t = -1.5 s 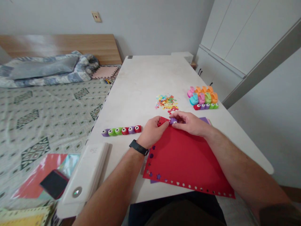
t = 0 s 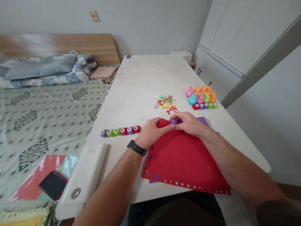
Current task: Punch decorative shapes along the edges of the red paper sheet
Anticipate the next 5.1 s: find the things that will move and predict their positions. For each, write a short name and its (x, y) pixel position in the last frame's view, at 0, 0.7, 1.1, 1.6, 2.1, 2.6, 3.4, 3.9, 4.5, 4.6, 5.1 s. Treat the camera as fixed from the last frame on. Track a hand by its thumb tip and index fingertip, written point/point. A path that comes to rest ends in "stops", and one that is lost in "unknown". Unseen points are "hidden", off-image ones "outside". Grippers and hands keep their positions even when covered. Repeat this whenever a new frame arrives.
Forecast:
small purple craft punch: (174, 122) (173, 120) (176, 112) (179, 109) (178, 108) (178, 108) (182, 108) (178, 109) stops
left hand: (174, 127)/(169, 127) (173, 126)/(170, 128) (171, 127)/(170, 129) (170, 127)/(169, 130) (171, 131)/(170, 133) (172, 138)/(173, 137) stops
right hand: (171, 129)/(170, 124) (171, 125)/(170, 120) (176, 109)/(174, 112) (181, 103)/(176, 111) (180, 105)/(177, 111) (181, 104)/(176, 111) (185, 101)/(180, 111) (176, 105)/(180, 108) (175, 105)/(179, 108) (175, 106)/(180, 108) (176, 103)/(180, 107)

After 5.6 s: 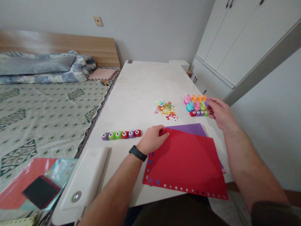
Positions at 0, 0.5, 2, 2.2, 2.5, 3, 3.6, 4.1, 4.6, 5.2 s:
red paper sheet: (184, 161) (184, 161) (184, 162) (184, 161) (184, 162) (185, 162) (186, 164) hidden hidden (187, 155)
small purple craft punch: (207, 103) (214, 115) (213, 113) stops
small purple craft punch: (105, 136) (105, 136) (105, 136) (105, 136) (105, 136) (105, 136) (105, 136) (104, 128) (103, 118) (172, 121)
right hand: (206, 102)/(206, 101) (213, 116)/(214, 114) (212, 115)/(212, 112) (212, 115)/(212, 112) (212, 115)/(211, 112) (214, 114)/(216, 108) (140, 120)/(138, 113) (103, 139)/(105, 134) (102, 118)/(106, 116) (171, 126)/(169, 118)

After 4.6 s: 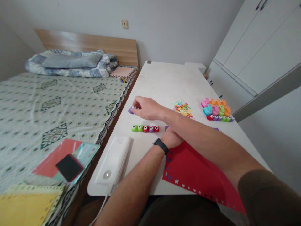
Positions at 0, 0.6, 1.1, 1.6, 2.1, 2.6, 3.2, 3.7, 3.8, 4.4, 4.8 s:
small purple craft punch: (132, 110) (192, 121) (192, 125) (194, 125) (194, 125) (193, 125) (193, 128) stops
right hand: (132, 110)/(134, 109) (191, 125)/(188, 118) (193, 130)/(188, 122) (194, 129)/(190, 121) (194, 130)/(191, 122) (194, 130)/(190, 122) (193, 133)/(188, 124) (193, 132)/(188, 125) (192, 131)/(188, 125) (193, 132)/(188, 127) (192, 132)/(188, 128)

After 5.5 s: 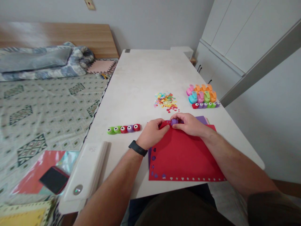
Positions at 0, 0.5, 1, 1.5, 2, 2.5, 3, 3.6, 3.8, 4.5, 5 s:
red paper sheet: (184, 150) (184, 150) (185, 150) (184, 149) (185, 150) (185, 150) (184, 151) (186, 152) (188, 153) (189, 155) (193, 157)
small purple craft punch: (174, 122) (174, 122) (176, 113) (179, 108) (180, 108) (180, 108) (184, 106) (179, 108) (178, 106) (195, 106) (199, 110)
left hand: (170, 126)/(167, 130) (169, 126)/(166, 130) (169, 125)/(165, 130) (168, 125)/(165, 130) (168, 126)/(166, 131) (170, 140)/(176, 137) (173, 138)/(176, 137) (173, 138)/(175, 137) (173, 138)/(175, 137) (171, 133)/(172, 134) (171, 132)/(168, 136)
right hand: (173, 127)/(171, 123) (173, 126)/(170, 122) (176, 114)/(174, 113) (182, 105)/(177, 110) (183, 104)/(178, 109) (183, 103)/(178, 109) (188, 99)/(183, 108) (178, 104)/(180, 108) (176, 103)/(181, 106) (193, 108)/(195, 105) (199, 114)/(199, 108)

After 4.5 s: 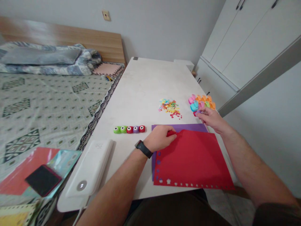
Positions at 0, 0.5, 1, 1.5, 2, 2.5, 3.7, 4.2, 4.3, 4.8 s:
small green craft punch: (117, 130) (117, 130) (117, 130) (117, 130) (117, 130) (117, 130) (117, 130) (124, 119) (126, 117) (135, 104)
left hand: (176, 135)/(176, 137) (175, 135)/(172, 138) (175, 135)/(172, 139) (175, 135)/(173, 139) (175, 135)/(172, 139) (175, 135)/(172, 138) (175, 134)/(176, 126) unknown
right hand: (195, 114)/(197, 113) (199, 121)/(200, 116) (200, 121)/(201, 116) (200, 121)/(200, 117) (201, 120)/(200, 117) (200, 120)/(200, 118) (132, 124)/(132, 118) (117, 130)/(117, 128) (116, 130)/(117, 129) (135, 102)/(138, 101)

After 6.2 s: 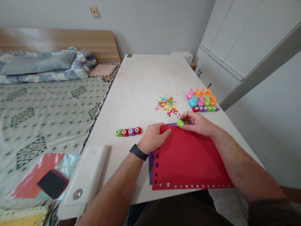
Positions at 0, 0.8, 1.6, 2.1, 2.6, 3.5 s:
right hand: (182, 128)/(180, 121) (181, 131)/(177, 122) (181, 131)/(175, 125) (180, 131)/(176, 125) stops

